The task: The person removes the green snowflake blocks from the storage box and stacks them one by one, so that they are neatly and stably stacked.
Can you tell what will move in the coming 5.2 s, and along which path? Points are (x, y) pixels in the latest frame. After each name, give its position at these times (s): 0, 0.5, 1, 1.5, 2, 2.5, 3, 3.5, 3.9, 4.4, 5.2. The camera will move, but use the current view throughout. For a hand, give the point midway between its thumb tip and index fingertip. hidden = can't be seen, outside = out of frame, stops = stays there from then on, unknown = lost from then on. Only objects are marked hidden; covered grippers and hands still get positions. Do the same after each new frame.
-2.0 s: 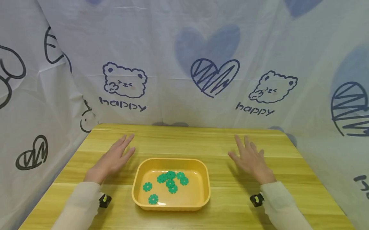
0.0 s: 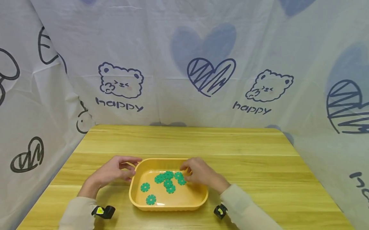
green snowflake block: (182, 181) (182, 181) (182, 181) (181, 181) (180, 181) (181, 182) (182, 182) (180, 183) (180, 181) (186, 172) (211, 164)
right hand: (181, 171) (183, 176) (182, 176) (180, 177) (178, 178) (179, 178) (179, 179) (179, 179) (179, 178) (184, 170) (207, 162)

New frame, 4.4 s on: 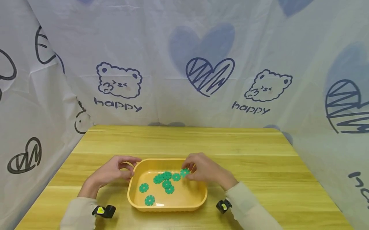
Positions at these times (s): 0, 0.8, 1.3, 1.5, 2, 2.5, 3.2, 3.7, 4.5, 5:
green snowflake block: (184, 172) (210, 164) (220, 168) (222, 170) (225, 173) (228, 174) stops
right hand: (183, 171) (206, 162) (216, 166) (217, 168) (220, 170) (223, 172) (224, 171) (224, 171) (210, 165) (194, 166)

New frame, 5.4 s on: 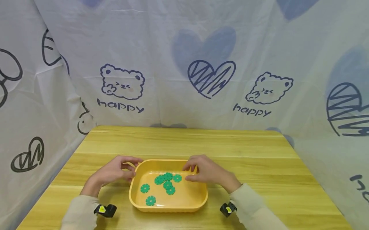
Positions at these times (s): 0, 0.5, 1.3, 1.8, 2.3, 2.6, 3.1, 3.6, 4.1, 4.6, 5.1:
green snowflake block: (150, 201) (150, 201) (150, 201) (150, 201) (150, 201) (151, 201) (153, 201) (161, 200) (168, 193) (178, 179) (196, 170)
right hand: (183, 172) (172, 182) (157, 194) (151, 197) (150, 198) (151, 199) (153, 197) (160, 196) (168, 190) (178, 177) (195, 169)

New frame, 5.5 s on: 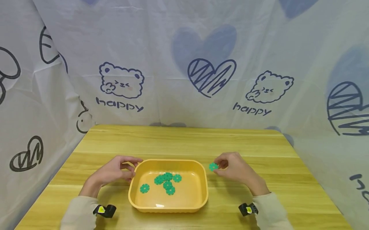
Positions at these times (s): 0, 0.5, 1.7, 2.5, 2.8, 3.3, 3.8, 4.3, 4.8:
green snowflake block: (213, 167) (227, 168) (231, 173) stops
right hand: (211, 166) (222, 167) (226, 171) (226, 173) (226, 173) (226, 173) (216, 163) (188, 168) (168, 177)

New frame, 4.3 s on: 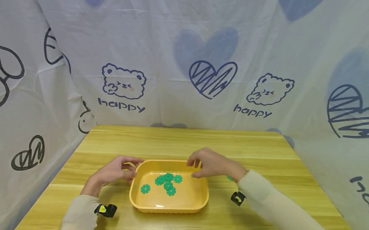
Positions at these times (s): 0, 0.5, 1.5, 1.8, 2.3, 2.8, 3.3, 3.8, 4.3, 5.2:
green snowflake block: (161, 180) (161, 180) (161, 180) (160, 181) (159, 184) (161, 187) (161, 187) (160, 182) (169, 171) (201, 160)
right hand: (189, 169) (169, 178) (163, 181) (162, 180) (162, 180) (161, 182) (161, 183) (161, 178) (169, 169) (200, 159)

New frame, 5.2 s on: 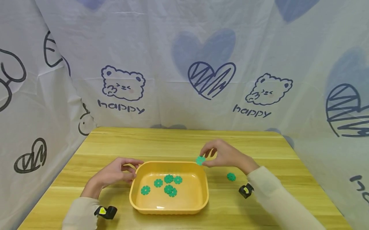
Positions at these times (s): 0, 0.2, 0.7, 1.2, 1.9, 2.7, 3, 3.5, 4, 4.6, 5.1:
green snowflake block: (200, 160) (207, 162) (220, 165) (228, 171) (231, 174) stops
right hand: (199, 159) (205, 160) (217, 164) (224, 169) (227, 172) stops

